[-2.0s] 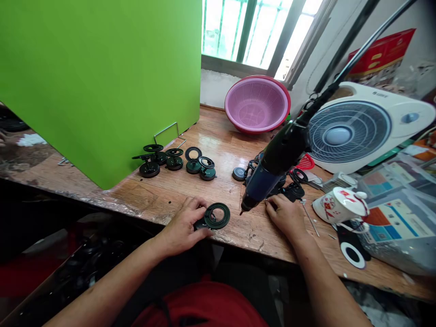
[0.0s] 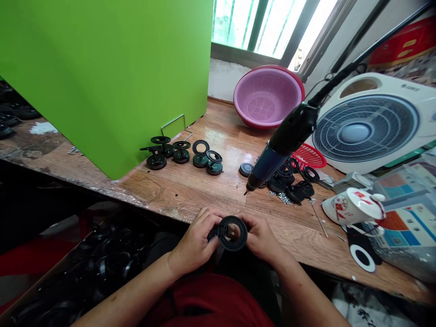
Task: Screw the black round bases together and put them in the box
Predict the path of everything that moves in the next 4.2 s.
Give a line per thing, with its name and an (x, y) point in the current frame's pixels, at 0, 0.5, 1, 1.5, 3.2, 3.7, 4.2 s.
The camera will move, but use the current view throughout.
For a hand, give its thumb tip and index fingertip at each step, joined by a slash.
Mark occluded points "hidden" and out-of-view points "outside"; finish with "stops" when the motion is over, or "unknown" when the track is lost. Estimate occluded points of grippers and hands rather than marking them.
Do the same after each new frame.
black round base with ring: (231, 233) (231, 235) (232, 236) (235, 236) (157, 272) hidden hidden
left hand: (222, 234)/(228, 228) (219, 238)/(228, 226) (220, 238)/(229, 226) (224, 240)/(234, 230) (160, 269)/(150, 271) outside (118, 252)/(121, 246)
right hand: (230, 228)/(227, 227) (233, 229)/(226, 228) (232, 229)/(226, 230) (246, 222)/(242, 223) unknown

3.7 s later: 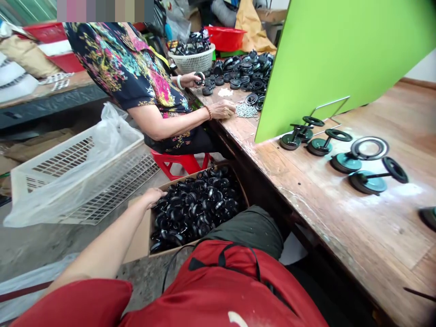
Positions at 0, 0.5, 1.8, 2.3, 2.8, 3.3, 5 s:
black round base with ring: (324, 144) (324, 144) (348, 195) (368, 245) (368, 260) (383, 272) hidden
left hand: (173, 191)/(172, 191) (251, 193)/(249, 190) (347, 212)/(363, 199) (373, 259)/(378, 244) (366, 265)/(374, 256) (373, 268)/(392, 272) (214, 211)/(207, 208)

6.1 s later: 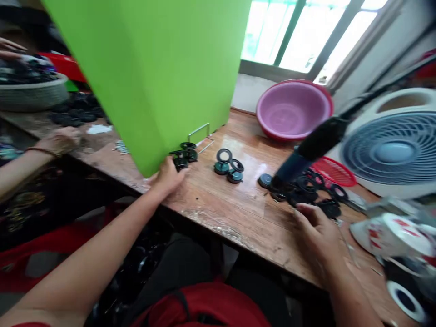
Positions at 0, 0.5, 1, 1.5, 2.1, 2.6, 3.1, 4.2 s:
blue and black electric screwdriver: (308, 153) (308, 153) (308, 153) (308, 153) (308, 153) (308, 153) (308, 153) (342, 194)
black round base with ring: (179, 161) (204, 194) (220, 210) (237, 223) (239, 224) (238, 226) (236, 226) (225, 238)
left hand: (189, 170)/(178, 159) (216, 206)/(203, 187) (224, 222)/(225, 214) (241, 236)/(240, 226) (244, 237)/(244, 227) (247, 240)/(247, 229) (245, 243)/(246, 230) (239, 223)/(237, 230)
right hand: (296, 214)/(297, 207) (297, 208)/(293, 210) (295, 209)/(293, 209) (257, 231)/(255, 233) (252, 229)/(249, 233) (250, 232)/(246, 234) (248, 230)/(245, 235) (295, 210)/(294, 175)

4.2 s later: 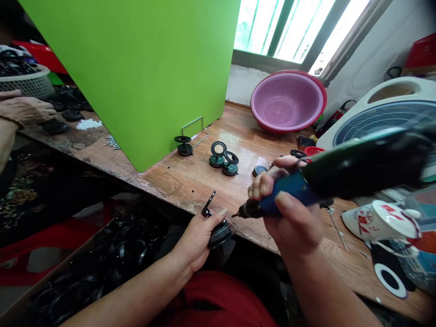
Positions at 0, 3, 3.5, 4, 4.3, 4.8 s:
blue and black electric screwdriver: (327, 179) (281, 140) stops
black round base with ring: (184, 146) (191, 149) (222, 205) (233, 219) (242, 232) (244, 239)
left hand: (230, 211)/(228, 219) (197, 154)/(192, 151) (226, 218)/(221, 199) (233, 225)/(237, 220) (237, 233)/(247, 229) (239, 238)/(244, 232)
right hand: (277, 192)/(279, 161) (299, 204)/(295, 202) (292, 201)/(291, 201) (290, 204)/(289, 207) (253, 231)/(252, 233) (246, 237)/(243, 237)

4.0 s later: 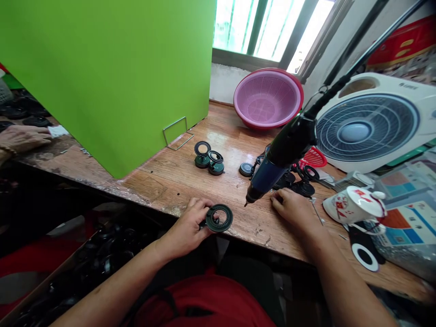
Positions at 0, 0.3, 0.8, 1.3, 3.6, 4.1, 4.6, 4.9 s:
blue and black electric screwdriver: (281, 157) (281, 157) (281, 157) (281, 157) hidden (263, 135) stops
black round base with ring: (217, 219) (228, 230) (228, 234) (226, 227) hidden hidden hidden hidden
black round base with ring: (202, 155) (202, 155) (202, 155) (202, 155) (202, 155) (202, 155) (193, 166) (189, 185)
left hand: (219, 225)/(223, 219) (224, 233)/(233, 227) (225, 237)/(231, 230) (225, 236)/(233, 228) (27, 316)/outside (196, 170)/(189, 152) (199, 179)/(197, 163) (189, 197)/(193, 182)
right hand: (275, 198)/(274, 201) (240, 228)/(239, 231) (233, 235)/(230, 236) (262, 193)/(263, 172) unknown

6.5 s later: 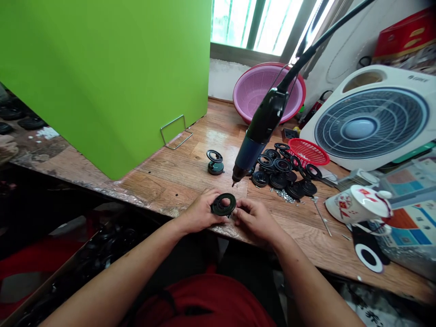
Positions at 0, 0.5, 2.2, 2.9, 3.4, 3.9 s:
blue and black electric screwdriver: (260, 134) (260, 134) hidden hidden (297, 150) (297, 150)
left hand: (230, 221)/(232, 207) (230, 221)/(229, 215) (60, 319)/outside unknown
right hand: (234, 211)/(232, 214) (288, 185)/(290, 173) unknown

